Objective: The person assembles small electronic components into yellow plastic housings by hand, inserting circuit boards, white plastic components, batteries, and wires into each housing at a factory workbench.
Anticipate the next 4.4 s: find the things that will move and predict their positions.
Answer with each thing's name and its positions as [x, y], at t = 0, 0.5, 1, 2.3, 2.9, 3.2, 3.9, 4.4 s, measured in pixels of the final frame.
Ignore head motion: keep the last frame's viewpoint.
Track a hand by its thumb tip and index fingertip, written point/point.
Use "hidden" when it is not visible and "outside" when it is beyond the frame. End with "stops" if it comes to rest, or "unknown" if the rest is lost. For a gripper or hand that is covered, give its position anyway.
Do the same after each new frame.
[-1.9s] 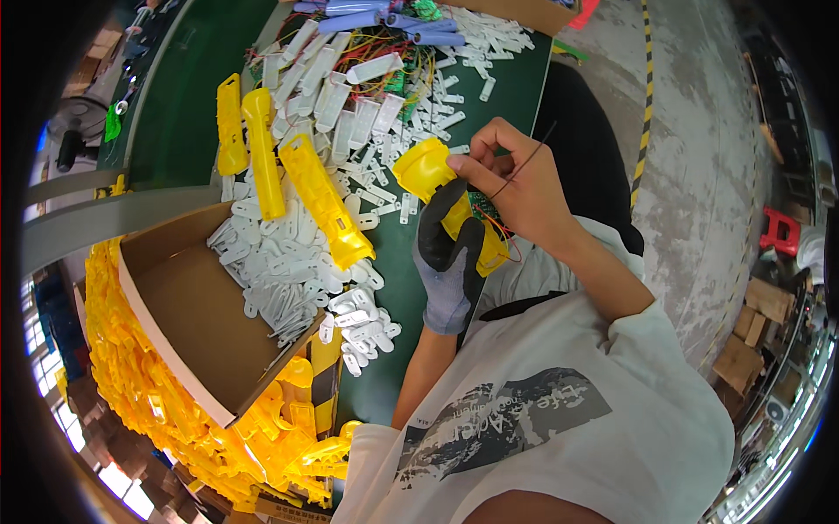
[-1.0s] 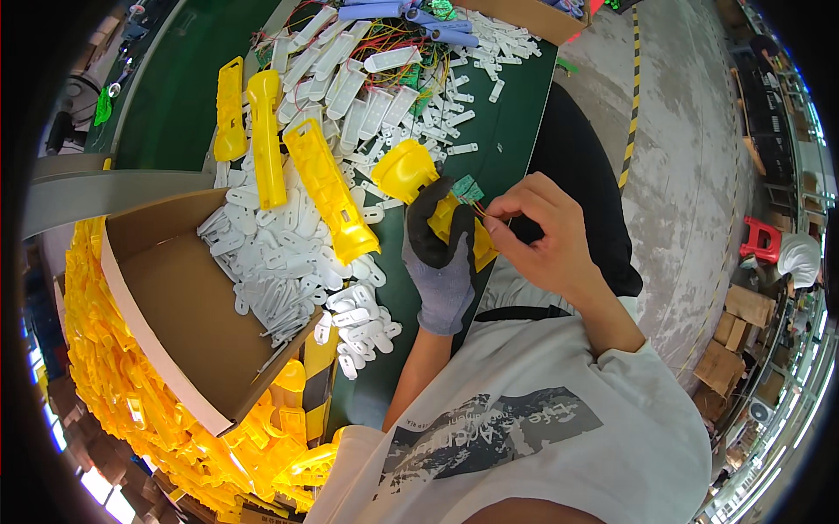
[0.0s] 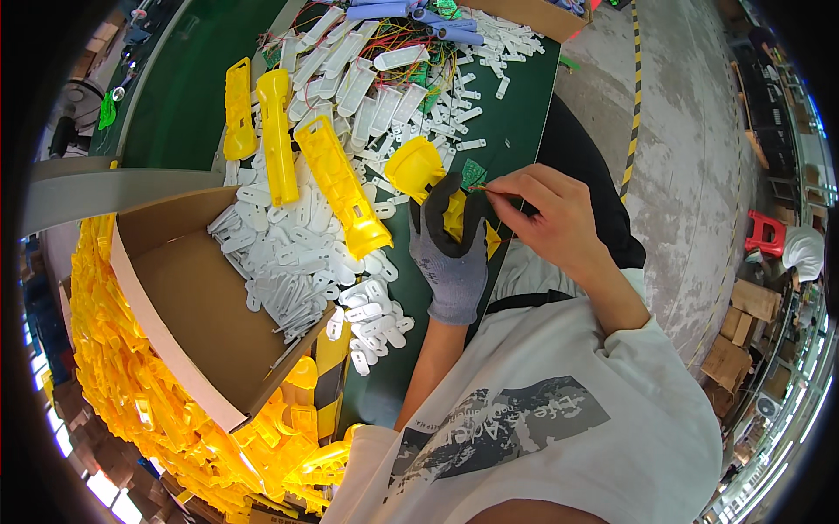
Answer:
yellow plastic housing: [447, 199] [448, 201] [462, 208] [485, 215] [488, 216] [498, 209] [487, 217] [485, 218]
green circuit board with wires: [473, 176] [472, 187] [484, 193] [487, 196] [492, 195] [494, 197] [473, 197] [471, 199]
left hand: [476, 205]/[453, 180] [480, 209]/[462, 182] [493, 218]/[479, 189] [440, 207]/[462, 159] [459, 201]/[469, 162] [474, 206]/[479, 175] [473, 196]/[441, 161] [479, 198]/[456, 170]
right hand: [498, 196]/[498, 187] [496, 203]/[489, 192] [505, 197]/[502, 183] [517, 191]/[509, 173] [520, 188]/[511, 170] [519, 193]/[511, 172] [502, 185]/[503, 190] [501, 188]/[503, 194]

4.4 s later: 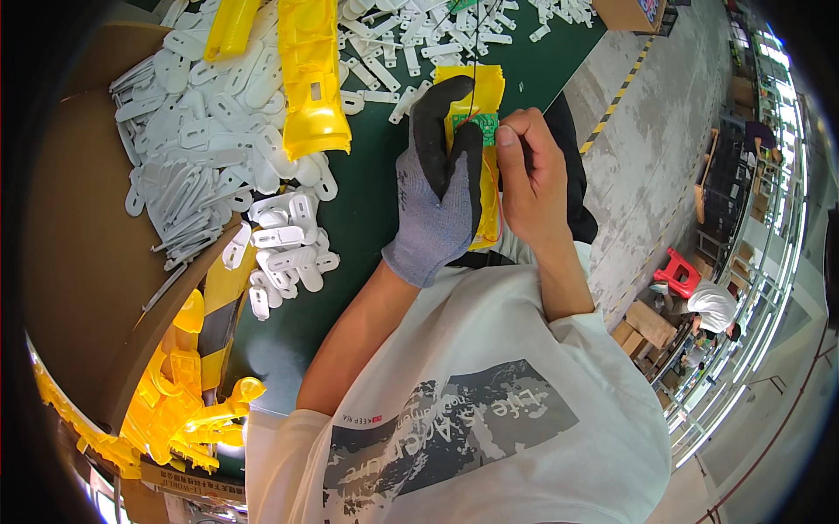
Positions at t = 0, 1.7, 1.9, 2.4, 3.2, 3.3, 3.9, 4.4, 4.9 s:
yellow plastic housing: [476, 157] [463, 114] [463, 114] [454, 103] [463, 83] [463, 82] [465, 94] [437, 168] [416, 261]
green circuit board with wires: [476, 128] [438, 97] [438, 97] hidden hidden hidden hidden hidden hidden
small white plastic strip: hidden [508, 102] [514, 111] [524, 111] [519, 67] [519, 64] [514, 78] [491, 123] [471, 211]
left hand: [474, 132]/[459, 90] [409, 154]/[339, 104] [421, 175]/[375, 130] [459, 138]/[462, 94] [465, 98]/[467, 82] [465, 98]/[467, 82] [475, 106]/[476, 92] [427, 190]/[419, 172] [397, 275]/[395, 287]
right hand: [501, 131]/[497, 139] [509, 114]/[508, 96] [517, 125]/[518, 105] [529, 120]/[531, 104] [530, 88]/[532, 77] [530, 88]/[531, 77] [515, 103]/[525, 86] [495, 143]/[512, 128] [430, 196]/[408, 187]

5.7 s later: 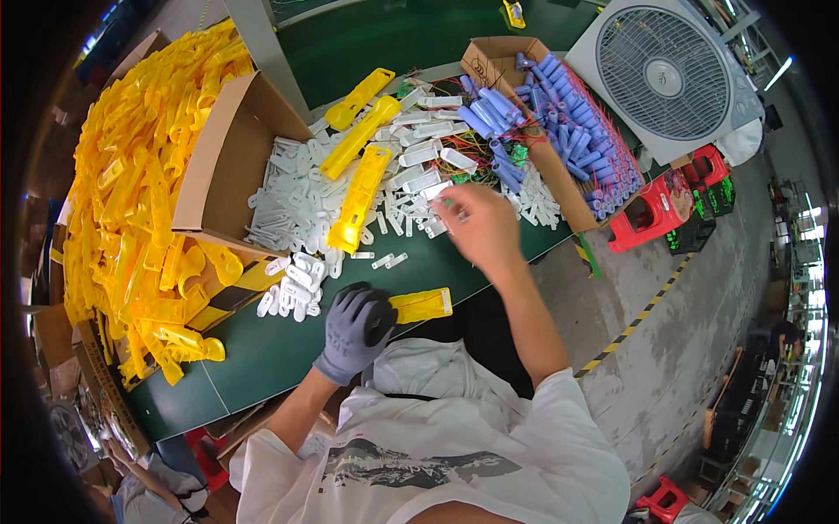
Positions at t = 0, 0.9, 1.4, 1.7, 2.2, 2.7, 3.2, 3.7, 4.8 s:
yellow plastic housing: [404, 308] [419, 277] [419, 281] [420, 277] [418, 280] [400, 282] [315, 344] [296, 350] [433, 263]
green circuit board with wires: hidden hidden hidden hidden hidden [384, 284] [300, 332] [282, 332] [438, 240]
purple cylindrical battery: hidden [445, 275] [437, 280] [427, 280] [433, 284] [415, 280] [327, 352] [310, 372] [428, 291]
white oval plastic piece: hidden hidden hidden hidden hidden hidden hidden [314, 264] [449, 264]
left hand: [388, 317]/[384, 306] [410, 289]/[405, 272] [410, 292]/[406, 275] [415, 294]/[409, 272] [409, 300]/[409, 278] [392, 293]/[395, 264] [348, 352]/[282, 328] [287, 337]/[267, 316] [433, 244]/[434, 231]
right hand: [437, 208]/[446, 200] [449, 286]/[451, 266] [444, 288]/[437, 265] [438, 288]/[429, 268] [449, 295]/[432, 275] [433, 294]/[425, 265] [364, 381]/[346, 350] [319, 264]/[325, 251] [447, 264]/[455, 260]

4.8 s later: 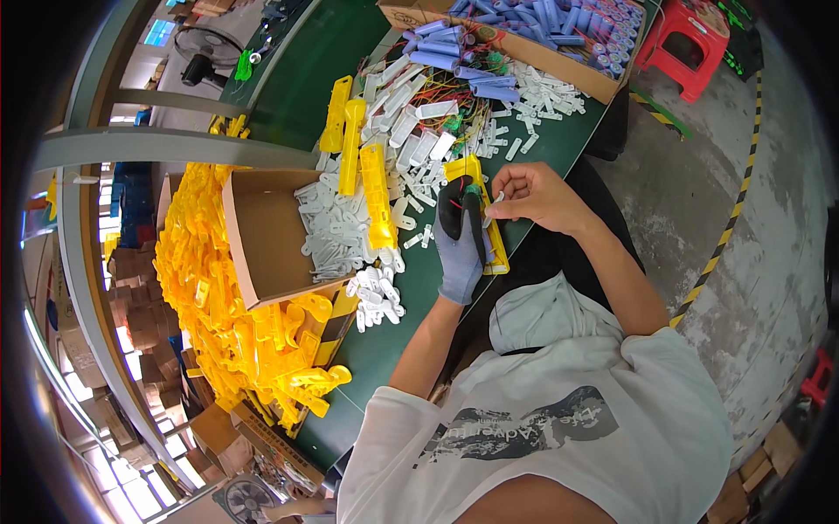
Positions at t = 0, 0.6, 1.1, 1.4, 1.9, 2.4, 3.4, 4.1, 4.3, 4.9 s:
yellow plastic housing: [480, 216] [473, 220] [468, 222] [471, 220] [469, 221] [360, 112] [323, 25] stops
purple cylindrical battery: [488, 245] [487, 246] [484, 247] [486, 245] [488, 245] [427, 154] [324, 24] stops
white oval plastic piece: [493, 210] [485, 196] [471, 202] [478, 195] [471, 199] hidden hidden hidden hidden hidden
yellow plastic housing: [336, 115] [336, 115] [336, 115] [336, 115] [336, 115] [336, 115] [336, 115] [352, 69] [325, 65] [346, 54]
left hand: [471, 198]/[469, 185] [468, 203]/[468, 195] [461, 205]/[458, 195] [466, 205]/[462, 193] [464, 213]/[460, 199] [329, 96]/[313, 96] [347, 70]/[311, 79] [365, 69]/[346, 77] [341, 64]/[328, 67] [356, 62]/[337, 56]
right hand: [490, 211]/[498, 203] [484, 210]/[483, 185] [479, 218]/[468, 190] [486, 208]/[475, 189] [479, 214]/[467, 195] [481, 193]/[472, 177] [487, 232]/[486, 229] [488, 231]/[489, 228] [485, 224]/[488, 221] [474, 224]/[480, 221]

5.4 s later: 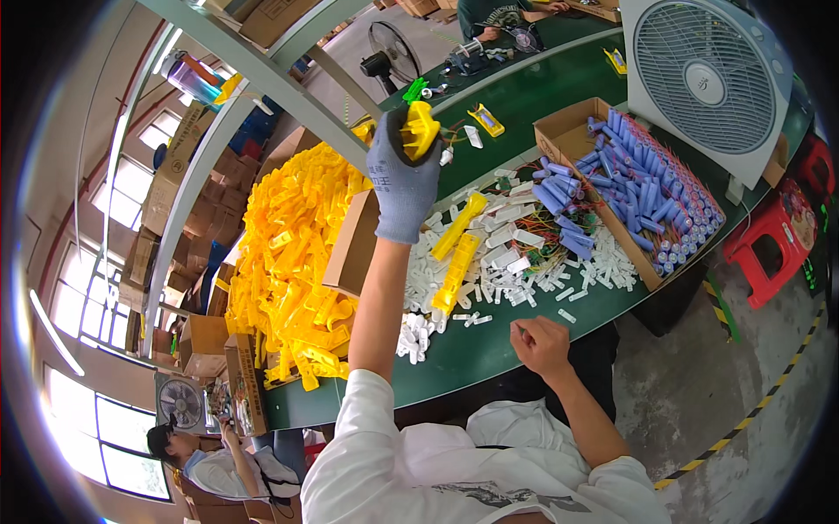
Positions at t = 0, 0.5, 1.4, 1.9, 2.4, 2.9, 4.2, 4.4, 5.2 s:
yellow plastic housing: [418, 131] [438, 210] [385, 290] [427, 332] [441, 321] [448, 306] hidden hidden hidden
white rectangular wired component: hidden [516, 261] [470, 342] [563, 268] [513, 308] [505, 317] hidden hidden hidden
left hand: [434, 132]/[412, 112] [450, 215]/[434, 191] [414, 287]/[388, 254] [442, 334]/[433, 304] [446, 298]/[443, 277] [479, 326]/[476, 277] [536, 291]/[548, 261] [541, 288]/[555, 261] [514, 301]/[529, 280]
right hand: [516, 326]/[518, 327] [515, 290]/[514, 278] [463, 346]/[458, 333] [580, 289]/[546, 265] [513, 323]/[504, 326] [510, 331]/[510, 321] [542, 289]/[548, 283] [538, 292]/[535, 291] [536, 288]/[528, 280]

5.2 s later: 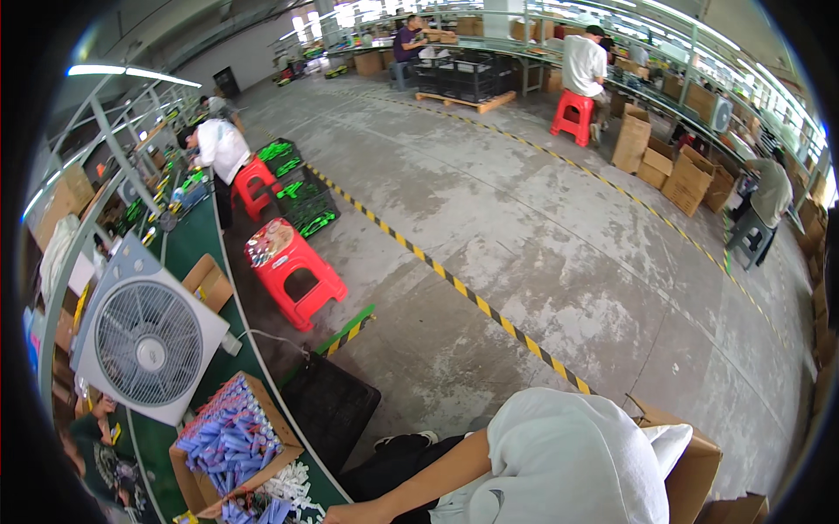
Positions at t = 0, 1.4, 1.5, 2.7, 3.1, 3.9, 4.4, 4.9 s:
left hand: outside outside outside outside outside outside/[347, 523] stops
right hand: outside outside outside outside outside [338, 519]/[339, 518] outside/[350, 523] outside/[357, 520]

